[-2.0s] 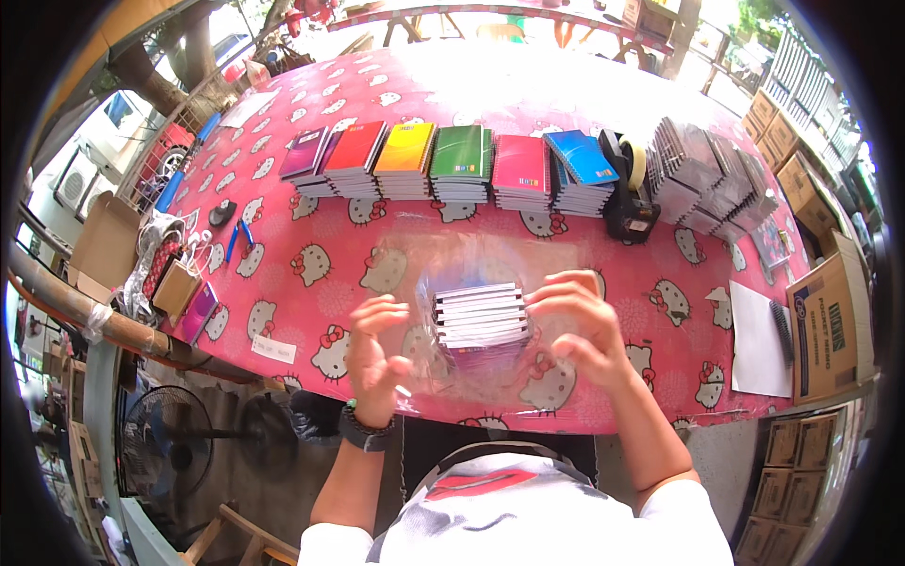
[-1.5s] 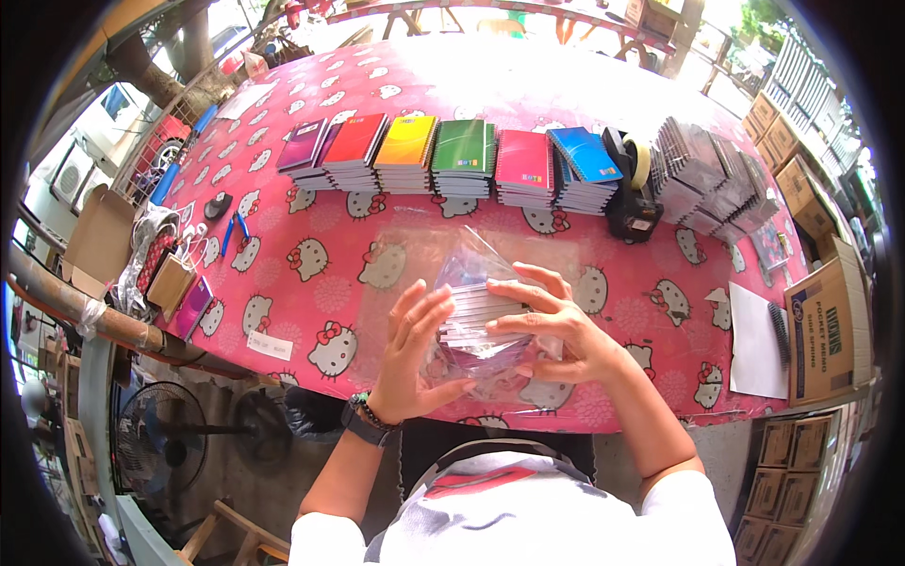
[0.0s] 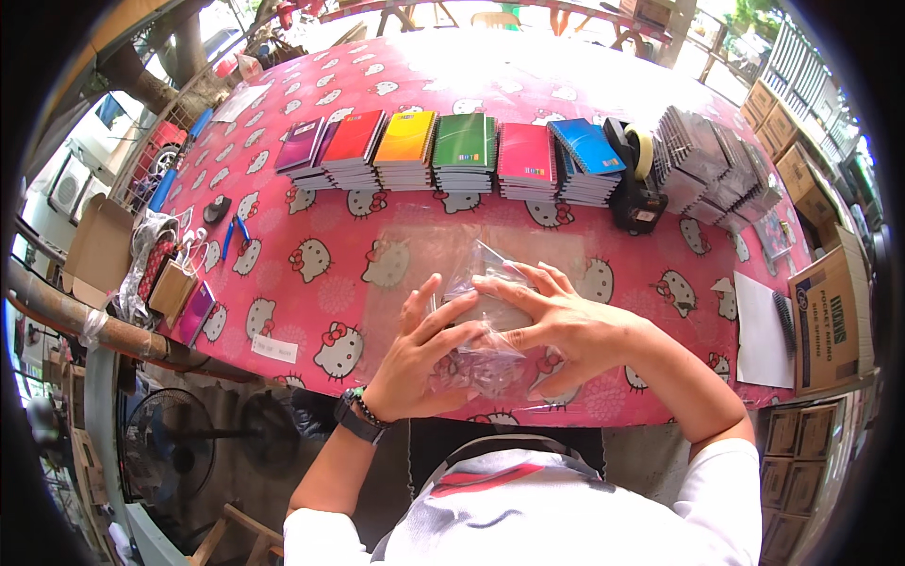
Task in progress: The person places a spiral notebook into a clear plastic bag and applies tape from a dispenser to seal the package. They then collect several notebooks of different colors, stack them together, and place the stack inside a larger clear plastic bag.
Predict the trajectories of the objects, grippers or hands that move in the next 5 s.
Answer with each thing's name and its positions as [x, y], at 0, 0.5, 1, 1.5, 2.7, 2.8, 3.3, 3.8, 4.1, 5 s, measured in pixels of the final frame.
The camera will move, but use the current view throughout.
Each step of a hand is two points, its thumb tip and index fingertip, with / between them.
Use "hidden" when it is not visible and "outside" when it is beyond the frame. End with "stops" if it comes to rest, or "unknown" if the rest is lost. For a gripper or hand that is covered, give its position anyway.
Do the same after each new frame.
plastic-wrapped bundle of spiral notebooks: [484, 333] [494, 322] [490, 322] [493, 325] [500, 323] [492, 321] [491, 329] [493, 332] [495, 331] [484, 335]
left hand: [471, 386]/[481, 327] [470, 382]/[484, 334] [477, 377]/[480, 335] [474, 382]/[492, 330] [484, 339]/[458, 271] [480, 329]/[438, 253] [491, 326]/[480, 282] [488, 350]/[483, 330] [486, 347]/[480, 331] [469, 332]/[444, 296]
right hand: [545, 385]/[489, 349] [582, 255]/[561, 236] [659, 180]/[658, 188] [535, 235]/[539, 252] [514, 275]/[512, 272] [498, 290]/[496, 280] [507, 352]/[491, 295] [498, 352]/[498, 323] [495, 351]/[505, 333] [493, 354]/[505, 327]

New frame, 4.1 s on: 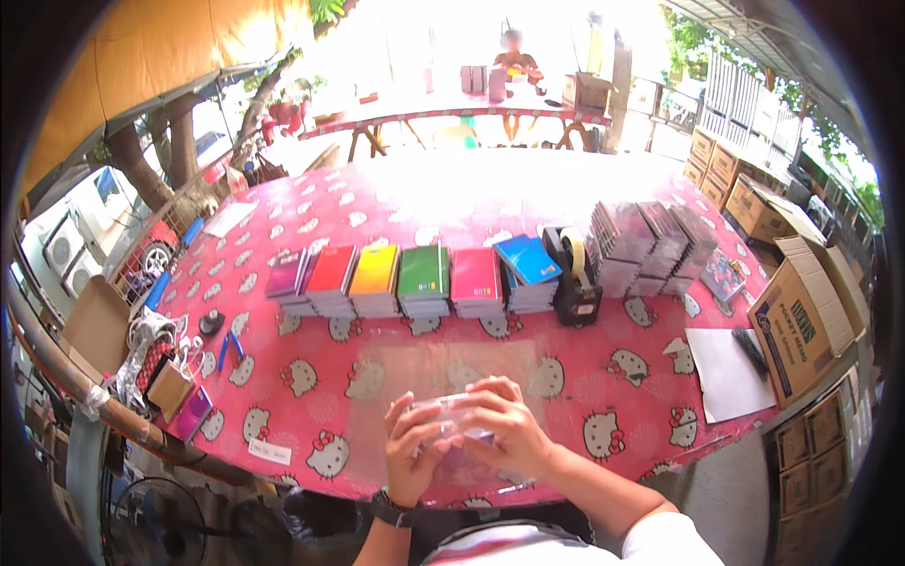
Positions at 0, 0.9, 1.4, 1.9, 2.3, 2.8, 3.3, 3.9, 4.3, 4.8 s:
left hand: [451, 442]/[445, 429] [435, 430]/[412, 404] [490, 468]/[470, 429] [491, 463]/[477, 426] [495, 466]/[478, 422] [490, 478]/[478, 414] [476, 470]/[453, 413] [470, 443]/[457, 361] [456, 460]/[431, 409] [430, 407]/[426, 392]
right hand: [457, 443]/[463, 428] [457, 447]/[464, 423] [451, 401]/[448, 393] [587, 273]/[590, 283] [568, 315]/[565, 321] [459, 419]/[480, 378] [528, 300]/[521, 270] [512, 355]/[505, 327] [474, 449]/[474, 386] [466, 402]/[463, 365]

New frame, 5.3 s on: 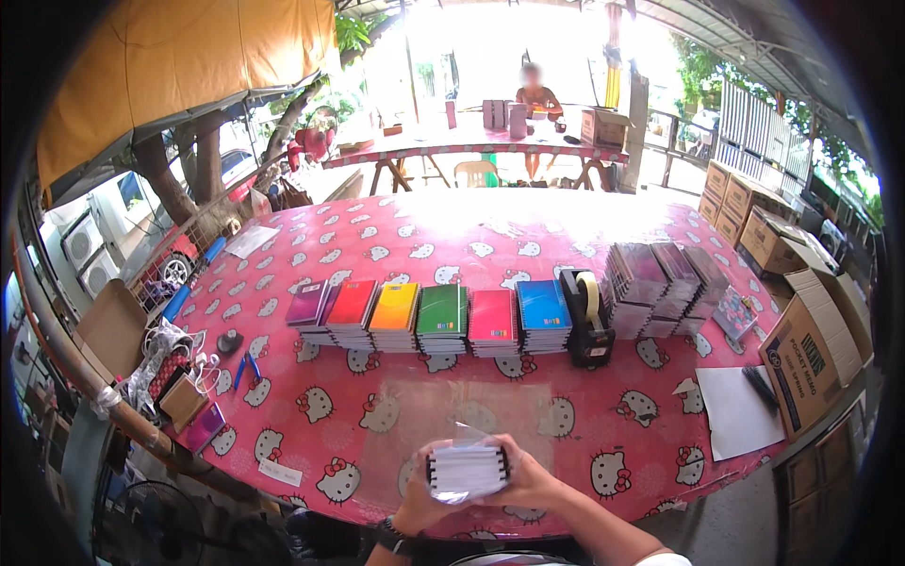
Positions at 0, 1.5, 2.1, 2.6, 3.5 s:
plastic-wrapped bundle of spiral notebooks: [467, 471] [488, 450] [475, 455] [480, 452] [504, 457]
left hand: [474, 499]/[440, 437] [493, 478]/[484, 468] [449, 488]/[435, 459] [468, 485]/[459, 474] [471, 487]/[478, 456]
right hand: [482, 498]/[485, 436] [519, 477]/[524, 440] [511, 490]/[488, 463] [512, 487]/[486, 462] [527, 482]/[500, 465]

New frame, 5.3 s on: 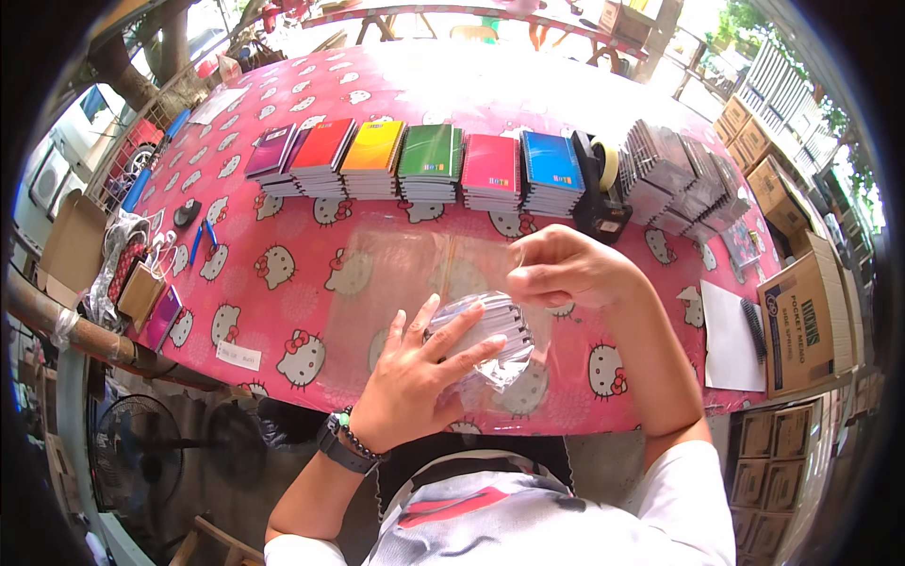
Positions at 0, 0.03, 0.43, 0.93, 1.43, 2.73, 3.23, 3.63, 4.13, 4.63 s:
left hand: [460, 399]/[502, 344] [460, 399]/[502, 344] [459, 393]/[486, 338] [466, 333]/[436, 289] [477, 378]/[459, 285] [494, 397]/[495, 357] [504, 398]/[505, 352] [506, 401]/[505, 349] [504, 399]/[509, 330] [484, 386]/[511, 312]
right hand: [518, 271]/[526, 291] [504, 286]/[519, 300] [530, 329]/[558, 297] [518, 302]/[521, 266] [488, 339]/[477, 291] [480, 318]/[497, 316] [618, 191]/[618, 201] [593, 232]/[587, 233] [480, 342]/[507, 299] [475, 318]/[478, 311]

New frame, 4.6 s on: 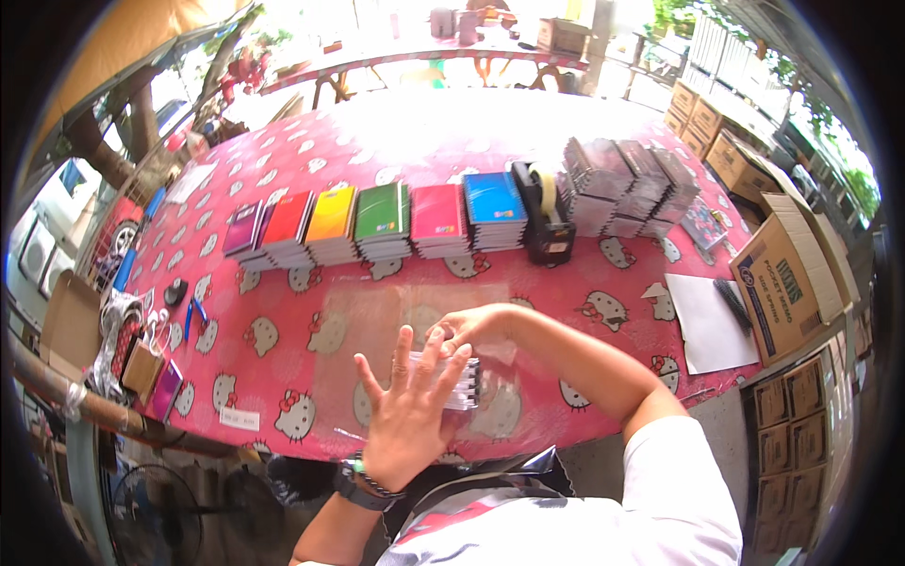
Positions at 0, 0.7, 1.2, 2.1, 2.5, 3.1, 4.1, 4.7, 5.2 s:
plastic-wrapped bundle of spiral notebooks: [441, 382] [646, 255] [656, 249] [622, 253] stops
purple spiral notebook: [245, 229] [245, 229] [245, 229] [226, 236] [199, 278] [243, 317] [281, 301] [303, 306] [292, 299]
red spiral notebook: [287, 218] [287, 218] [287, 218] [287, 218] [287, 218] [287, 218] [284, 213] [343, 311] [384, 269]
left hand: [452, 418]/[457, 349] [434, 357]/[415, 313] [441, 404]/[418, 361] [246, 308]/[244, 303] [222, 309]/[211, 316] [238, 314]/[240, 316] [267, 295]/[271, 288] [329, 301]/[335, 290] [279, 282]/[287, 281]
right hand: [433, 360]/[439, 353] [631, 300]/[659, 265] [620, 273]/[640, 241] [247, 268]/[242, 255] [216, 281]/[211, 274] [254, 257]/[252, 250] [280, 206]/[275, 200] [325, 274]/[325, 262] [377, 238]/[377, 230]

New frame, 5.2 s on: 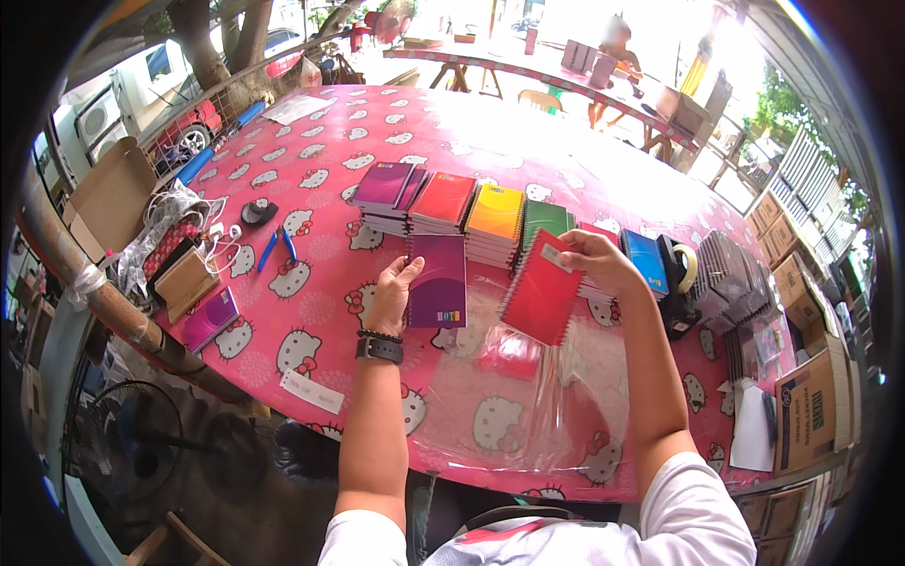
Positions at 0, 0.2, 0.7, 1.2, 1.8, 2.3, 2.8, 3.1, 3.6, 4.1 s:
purple spiral notebook: [437, 282] [454, 291] [484, 276] [470, 293] [471, 304] [468, 298] [469, 312] [461, 308] stops
red spiral notebook: [543, 289] [527, 305] [526, 306] [495, 323] [493, 327] [497, 322] [496, 338] [484, 325] [481, 371] [478, 368]
yellow spiral notebook: [496, 211] [496, 211] [496, 211] [496, 211] [498, 209] [512, 192] [526, 275] [537, 332] [497, 328] [494, 326]
yellow spiral notebook: hidden hidden hidden hidden hidden [511, 203] [514, 310] [518, 320] [524, 335] [522, 334]
green spiral notebook: [546, 221] [546, 221] [546, 221] [546, 221] [546, 221] [546, 221] [546, 221] [546, 221] [544, 230] [542, 259]
left hand: [421, 256]/[423, 257] [433, 263]/[435, 264] [464, 289]/[467, 294] [482, 313]/[478, 296] [486, 318]/[488, 305] [481, 300]/[479, 296] [476, 292]/[472, 290] [478, 296]/[478, 297] [482, 313]/[467, 294] [485, 312]/[467, 295]
right hand: [556, 258]/[548, 248] [536, 273]/[529, 262] [542, 273]/[533, 263] [498, 276]/[505, 251] [471, 240]/[460, 230] [552, 184]/[551, 175] [559, 293]/[561, 284] [559, 285]/[553, 279] [536, 260]/[538, 242] [574, 263]/[582, 246]

